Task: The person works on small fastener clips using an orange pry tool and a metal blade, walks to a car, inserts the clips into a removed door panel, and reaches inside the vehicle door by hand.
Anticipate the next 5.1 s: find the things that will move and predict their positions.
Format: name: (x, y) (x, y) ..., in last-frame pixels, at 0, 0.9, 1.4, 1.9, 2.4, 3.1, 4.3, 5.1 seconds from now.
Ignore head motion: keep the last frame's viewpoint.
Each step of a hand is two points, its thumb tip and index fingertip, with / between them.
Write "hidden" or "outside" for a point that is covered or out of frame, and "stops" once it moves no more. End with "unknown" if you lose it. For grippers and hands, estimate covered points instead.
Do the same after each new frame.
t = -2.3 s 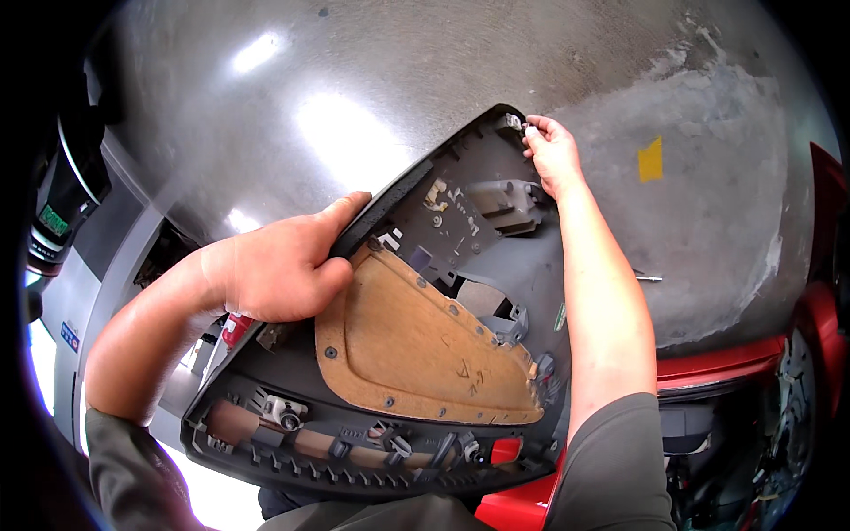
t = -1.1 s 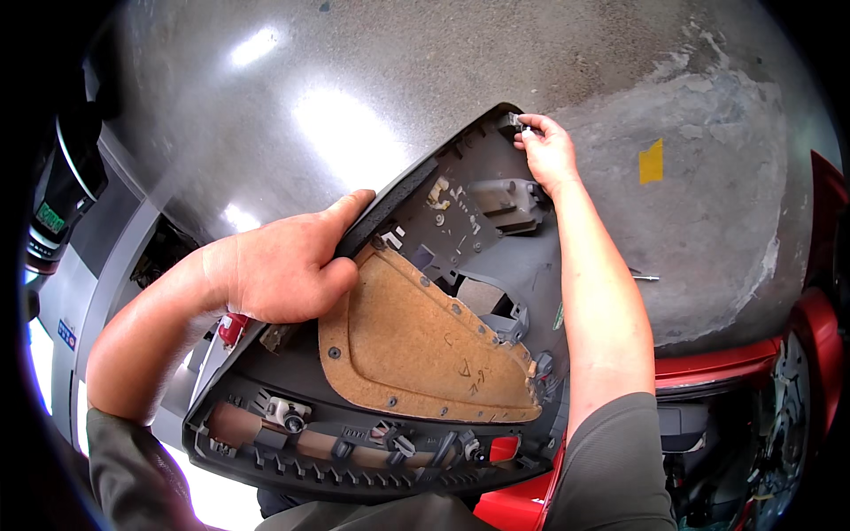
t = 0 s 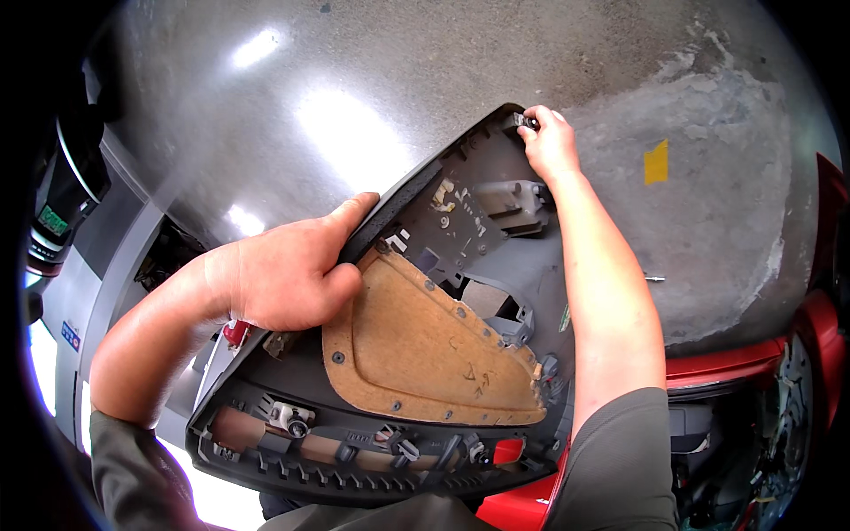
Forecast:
dark gray car door panel: (424, 328) (416, 314) (456, 304) (461, 285) (525, 336) (567, 359) (765, 329) (746, 385)
small plastic fastener clip: (529, 122) (532, 117) (553, 119) (553, 119) (553, 119) (553, 119) hidden hidden
left hand: (333, 274)/(365, 200) (335, 272)/(372, 194) (326, 258)/(368, 175) (493, 471)/(523, 427) (484, 492)/(510, 466) outside unknown
right hand: (522, 128)/(527, 115) (523, 123)/(531, 113) (623, 239)/(624, 230) (609, 321)/(611, 314) (615, 403)/(617, 390) (612, 445)/(608, 433) (711, 402)/(704, 404) (802, 347)/(800, 336)

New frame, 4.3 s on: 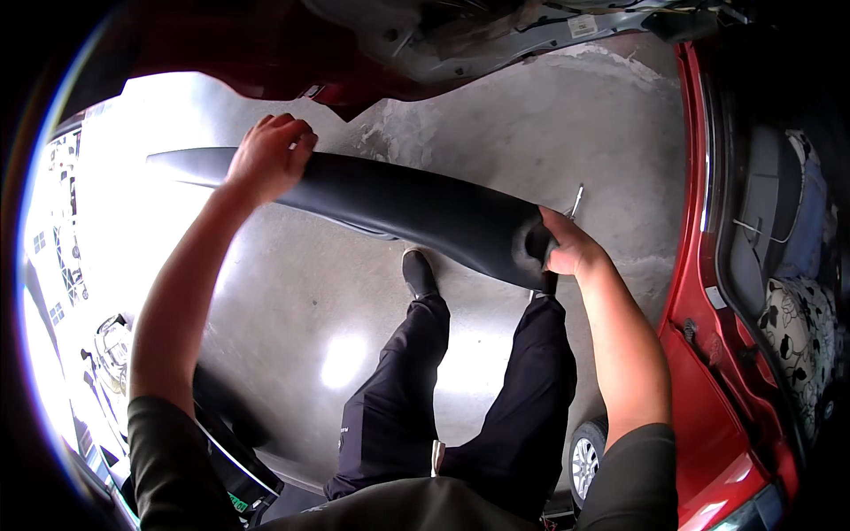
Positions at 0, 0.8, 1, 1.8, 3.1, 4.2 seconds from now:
dark gray car door panel: (392, 206) (429, 204) (436, 193) (475, 188) stops
left hand: (307, 140)/(305, 143) (320, 122)/(314, 124) (322, 115)/(313, 125) (435, 55)/(440, 40) (476, 25)/outside (496, 31)/outside
right hand: (524, 210)/(511, 222) (510, 75)/(527, 67) (514, 75)/(529, 70) (518, 60)/(525, 60) (512, 69)/(537, 60) (547, 84)/(537, 59)

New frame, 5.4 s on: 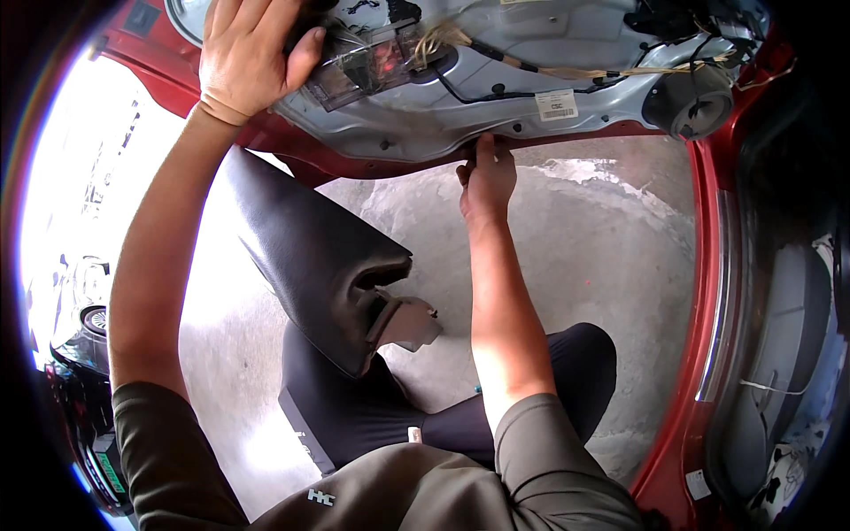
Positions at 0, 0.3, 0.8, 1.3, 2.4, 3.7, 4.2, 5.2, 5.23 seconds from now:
left hand: (330, 21)/outside (336, 13)/outside (332, 23)/outside (323, 30)/outside (322, 32)/outside (325, 33)/outside (323, 40)/(318, 3) (167, 224)/(189, 190) (167, 267)/(189, 234)
right hand: (489, 133)/(485, 139) (478, 131)/(500, 135) (473, 152)/(500, 146) (499, 131)/(481, 143) (493, 148)/(489, 151) (493, 137)/(490, 135) (501, 150)/(491, 153) outside outside

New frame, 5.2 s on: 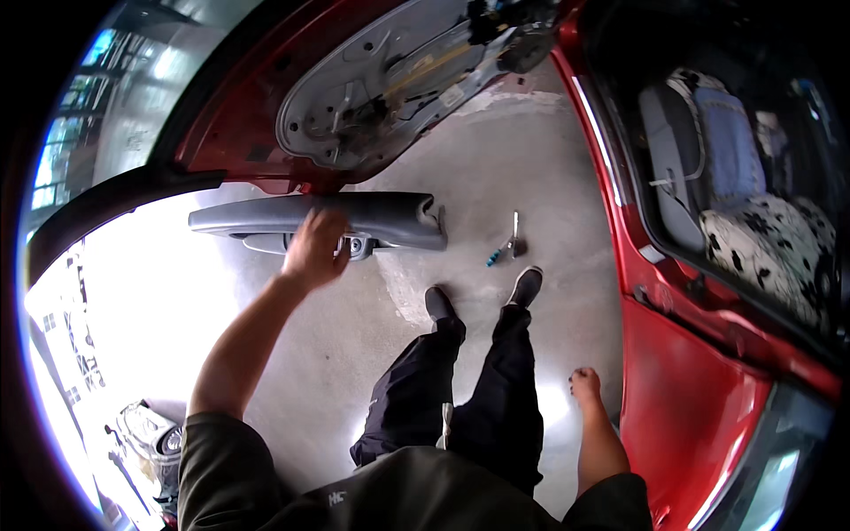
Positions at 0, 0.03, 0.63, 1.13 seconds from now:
left hand: (337, 252)/(338, 234) (340, 273)/(339, 255) (332, 468)/(336, 467) (322, 495)/(329, 491)
right hand: (569, 369)/(568, 372) (570, 384)/(567, 386) (472, 394)/(473, 393) (420, 434)/(420, 437)

